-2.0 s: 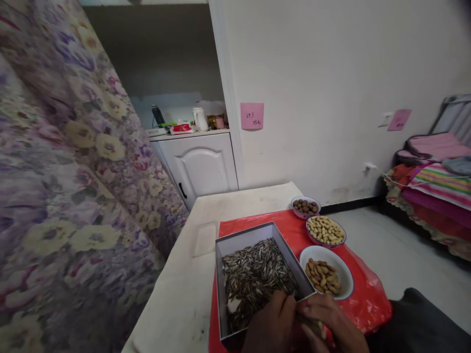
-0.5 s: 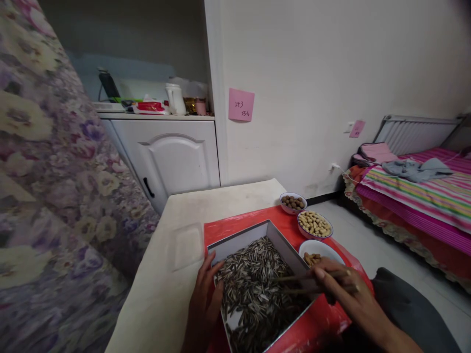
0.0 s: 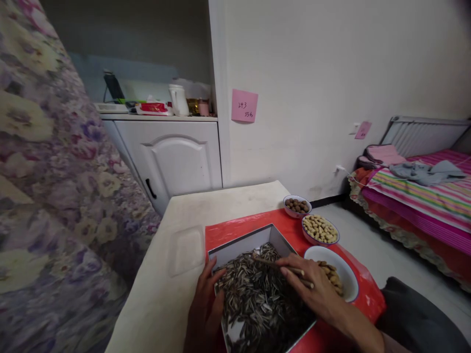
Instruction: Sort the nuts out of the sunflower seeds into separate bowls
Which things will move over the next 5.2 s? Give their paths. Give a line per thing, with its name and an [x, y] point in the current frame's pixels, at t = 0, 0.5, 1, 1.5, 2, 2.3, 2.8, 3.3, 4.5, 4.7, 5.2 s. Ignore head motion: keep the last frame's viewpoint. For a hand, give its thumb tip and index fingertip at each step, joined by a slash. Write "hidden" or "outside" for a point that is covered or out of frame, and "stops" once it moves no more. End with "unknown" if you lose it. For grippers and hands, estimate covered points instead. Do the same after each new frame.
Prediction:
pair of wooden chopsticks: [284, 270] [279, 263] [279, 263] [280, 263] [299, 264] [278, 264] [280, 266] [291, 269] [342, 261] [283, 254] [283, 287]
left hand: [220, 291]/[225, 272] [220, 291]/[226, 273] [220, 291]/[226, 273] [223, 304]/[225, 276] [223, 300]/[228, 277] stops
right hand: [285, 269]/[276, 267] [280, 255]/[276, 261] [282, 257]/[277, 260] [283, 255]/[282, 265] [307, 255]/[301, 262] [283, 257]/[278, 261] [282, 258]/[281, 270] [298, 260]/[294, 271] [361, 257]/[347, 256] [286, 256]/[279, 256] [287, 273]/[290, 298]

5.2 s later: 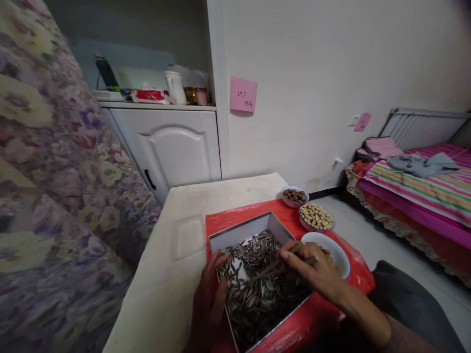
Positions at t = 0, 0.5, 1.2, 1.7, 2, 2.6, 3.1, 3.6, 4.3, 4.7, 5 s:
pair of wooden chopsticks: [278, 265] [271, 249] [274, 288] [302, 254] [302, 266] [291, 284] [308, 257] [309, 260] [305, 271] [292, 265] [294, 289]
right hand: [282, 252]/[285, 274] [270, 243]/[262, 246] [278, 280]/[270, 286] [304, 253]/[297, 251] [302, 260]/[296, 262] [288, 261]/[287, 275] [306, 249]/[305, 254] [308, 251]/[307, 259] [314, 248]/[317, 271] [303, 246]/[301, 256] [299, 258]/[298, 272]

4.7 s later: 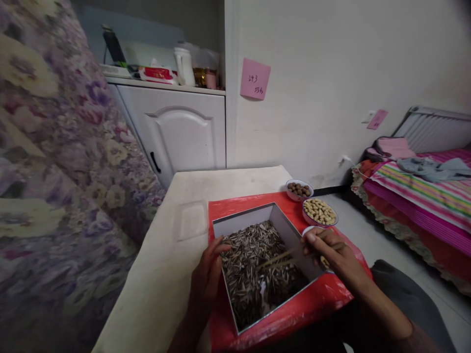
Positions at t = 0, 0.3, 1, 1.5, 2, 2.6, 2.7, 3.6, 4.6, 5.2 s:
pair of wooden chopsticks: [294, 254] [295, 276] [290, 253] [294, 252] [301, 270] [299, 240] [293, 234] [277, 256] [303, 250] [317, 249]
right hand: [307, 236]/[303, 246] [303, 247]/[300, 260] [293, 247]/[286, 249] [297, 245]/[291, 246] [307, 255]/[302, 269] [301, 233]/[295, 235] [293, 232]/[288, 231] [281, 248]/[279, 261] [297, 244]/[291, 244] [320, 244]/[311, 248]

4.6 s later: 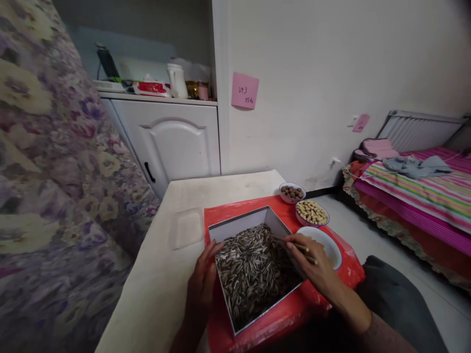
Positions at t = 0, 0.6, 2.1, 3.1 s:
pair of wooden chopsticks: [296, 249] [309, 248] [364, 208] [359, 209]
square box of sunflower seeds: [256, 267] [259, 265] [261, 255] [261, 255]
white bowl of almonds: [319, 248] [319, 248] [326, 242] [350, 243]
left hand: [214, 264]/[214, 244] [218, 263]/[219, 243] [331, 267]/[317, 270] [347, 262]/[328, 252]
right hand: [289, 244]/[284, 245] [310, 242]/[303, 247] [390, 209]/[386, 211] [384, 208]/[382, 211]

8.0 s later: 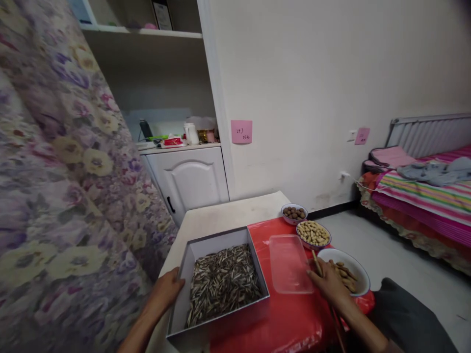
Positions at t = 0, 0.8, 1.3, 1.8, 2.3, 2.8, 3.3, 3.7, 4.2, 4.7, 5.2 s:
pair of wooden chopsticks: [330, 302] [305, 267] [304, 268] [322, 295] [299, 278] [287, 275] [275, 272] [268, 276] stops
square box of sunflower seeds: [220, 282] [233, 272] [232, 276] [232, 276] [227, 274] stops
clear plastic tray: [290, 263] [278, 258] [276, 257] [270, 258] stops
left hand: [181, 279]/[186, 278] [197, 270]/[198, 267] [198, 267]/[200, 268] [199, 269]/[202, 267] [188, 272]/[191, 265] [200, 273]/[206, 270] stops
right hand: [308, 270]/[308, 267] [292, 261]/[290, 259] [296, 262]/[293, 260] [327, 239]/[314, 247] [323, 244]/[312, 251] unknown

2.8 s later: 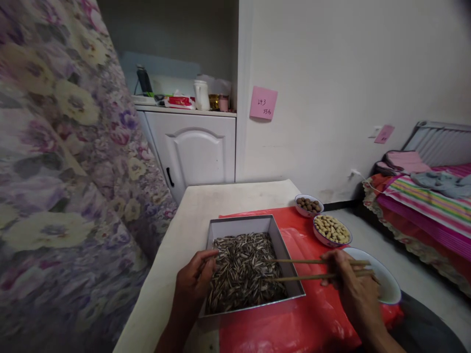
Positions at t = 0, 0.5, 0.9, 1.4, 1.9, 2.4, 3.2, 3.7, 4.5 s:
pair of wooden chopsticks: [322, 274] [308, 269] [297, 272] [294, 272] [301, 274] [299, 274] [317, 259] [329, 251] [274, 263]

